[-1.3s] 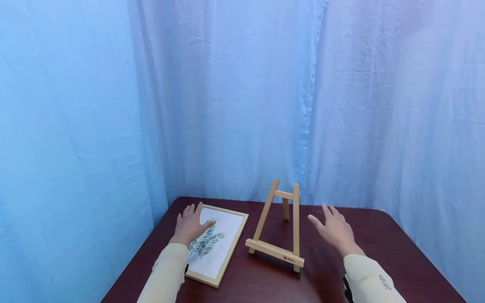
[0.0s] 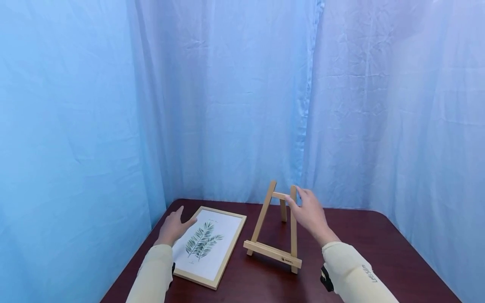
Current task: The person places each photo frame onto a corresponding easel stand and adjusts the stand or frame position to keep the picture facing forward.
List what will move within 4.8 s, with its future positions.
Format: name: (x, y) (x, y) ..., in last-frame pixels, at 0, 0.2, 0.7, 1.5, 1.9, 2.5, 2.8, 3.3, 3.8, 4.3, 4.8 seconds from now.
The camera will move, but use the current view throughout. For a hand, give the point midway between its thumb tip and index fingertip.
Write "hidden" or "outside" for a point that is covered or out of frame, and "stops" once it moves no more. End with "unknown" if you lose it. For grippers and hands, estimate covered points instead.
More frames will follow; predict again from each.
left hand: (193, 212) (191, 214) (185, 219) (181, 226) (179, 229) (177, 234) (178, 235) (177, 238) (176, 243) (178, 247) (179, 249)
right hand: (294, 191) (287, 193) (268, 204) (246, 227) (240, 237) (236, 250) (235, 253) (233, 255) (232, 257) (232, 259) (232, 265)

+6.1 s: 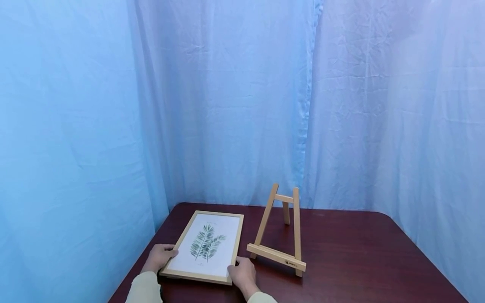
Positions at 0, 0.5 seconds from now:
right hand: (236, 261) (236, 250)

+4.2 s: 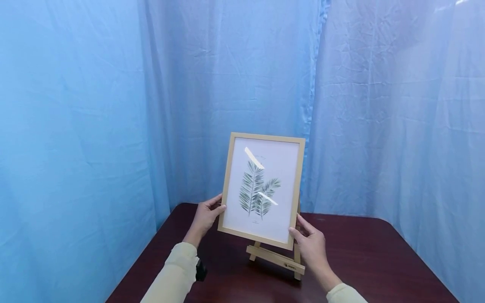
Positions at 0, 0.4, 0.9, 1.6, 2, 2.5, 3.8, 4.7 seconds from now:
wooden photo frame with leaf print: (261, 189) (271, 192) (278, 196) (281, 202) (281, 205) stops
left hand: (229, 199) (237, 200) (244, 204) (249, 208) (250, 211) (251, 214) stops
right hand: (296, 219) (305, 222) (313, 225) (315, 229) (315, 233) (315, 237) (315, 238) (313, 233)

